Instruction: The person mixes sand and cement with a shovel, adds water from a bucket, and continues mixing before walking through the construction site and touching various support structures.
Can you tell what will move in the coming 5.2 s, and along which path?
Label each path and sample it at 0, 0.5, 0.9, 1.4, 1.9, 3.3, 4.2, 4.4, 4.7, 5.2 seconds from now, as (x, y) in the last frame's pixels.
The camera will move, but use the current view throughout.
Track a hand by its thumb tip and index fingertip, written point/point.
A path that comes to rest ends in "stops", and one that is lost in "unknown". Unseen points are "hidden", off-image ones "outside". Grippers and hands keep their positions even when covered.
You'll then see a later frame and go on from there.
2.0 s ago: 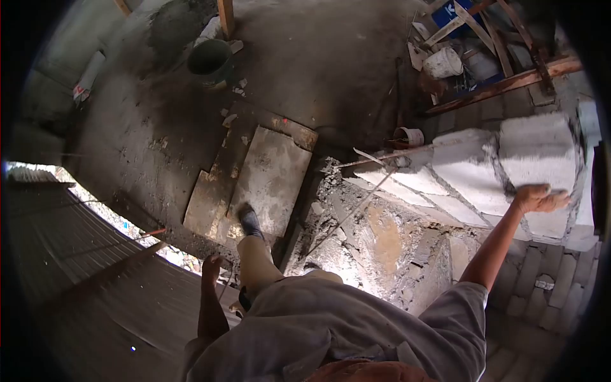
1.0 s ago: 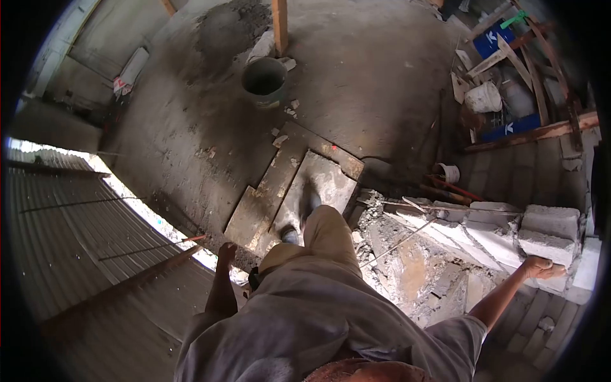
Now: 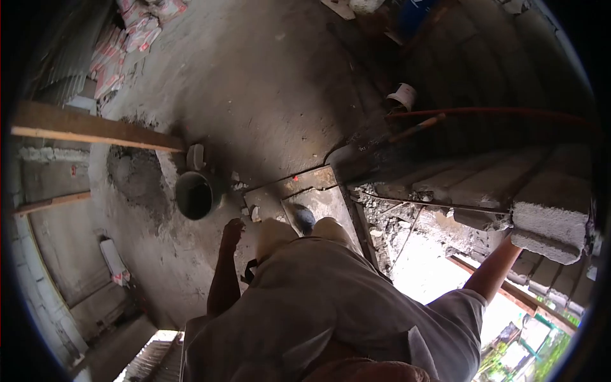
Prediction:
dark metal crowbar: (351, 54) (351, 54) (351, 54) (351, 54) (351, 54) (351, 54) (351, 54) (337, 53) (332, 50) (350, 14)
left hand: (240, 220)/(240, 217) (213, 177)/(212, 180) (217, 98)/(216, 102) (246, 67)/(243, 72) (262, 35)/(259, 40) (292, 5)/(287, 9) (331, 27)/(334, 28) (326, 31)/(329, 32) (320, 28)/(323, 29) outside
right hand: (537, 202)/(543, 204) (425, 265)/(428, 270) (354, 186)/(351, 194) (388, 84)/(389, 92) (398, 40)/(401, 48) (376, 7)/(378, 12) (337, 21)/(342, 25) (338, 23)/(344, 28) (339, 22)/(344, 25) (325, 9)/(328, 15)

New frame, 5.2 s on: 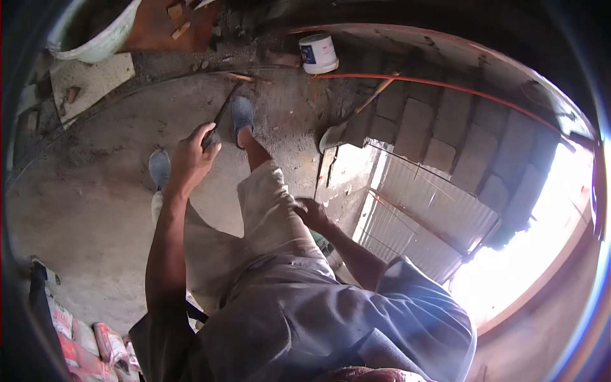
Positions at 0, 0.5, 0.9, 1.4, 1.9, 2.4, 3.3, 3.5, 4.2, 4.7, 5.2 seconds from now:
dark metal crowbar: (221, 115) (229, 149) (381, 213) (414, 201) (429, 149) (440, 97) hidden hidden hidden hidden hidden
left hand: (217, 142)/(211, 123) (265, 175)/(257, 173) (407, 225)/(403, 211) (447, 222)/(445, 209) (467, 176)/(465, 170) (473, 131)/(472, 130) (385, 124)/(384, 119) (390, 143)/(389, 140) (377, 203)/(376, 201) (385, 216)/(381, 214) (372, 201)/(368, 199)
right hand: (293, 207)/(296, 197) (325, 224)/(324, 218) (348, 239)/(343, 238) (348, 248)/(342, 246) (345, 251)/(338, 250) (353, 249)/(346, 248) (331, 254)/(322, 253) (327, 264)/(319, 262) (305, 271)/(297, 266) (313, 308)/(295, 314) (282, 329)/(261, 332)

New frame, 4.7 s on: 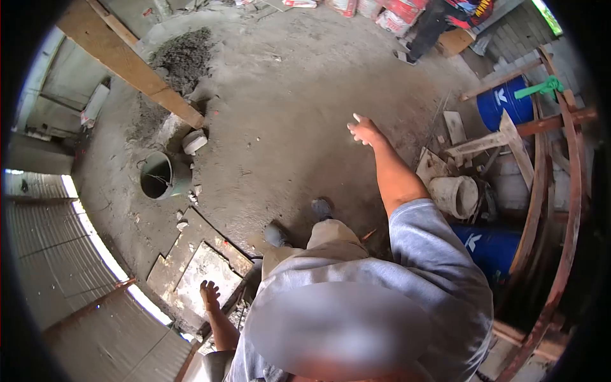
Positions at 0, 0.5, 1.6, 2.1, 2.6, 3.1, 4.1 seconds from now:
left hand: (212, 279)/(206, 276) (274, 270)/(270, 267) (118, 14)/(98, 43) (117, 30)/(101, 38) (106, 40)/(91, 47) (113, 37)/(90, 50) (289, 179)/(283, 188)
right hand: (351, 124)/(357, 113) (374, 100)/(378, 93) (344, 43)/(349, 42) (351, 31)/(354, 33) (330, 20)/(330, 22) outside (260, 51)/(257, 53)

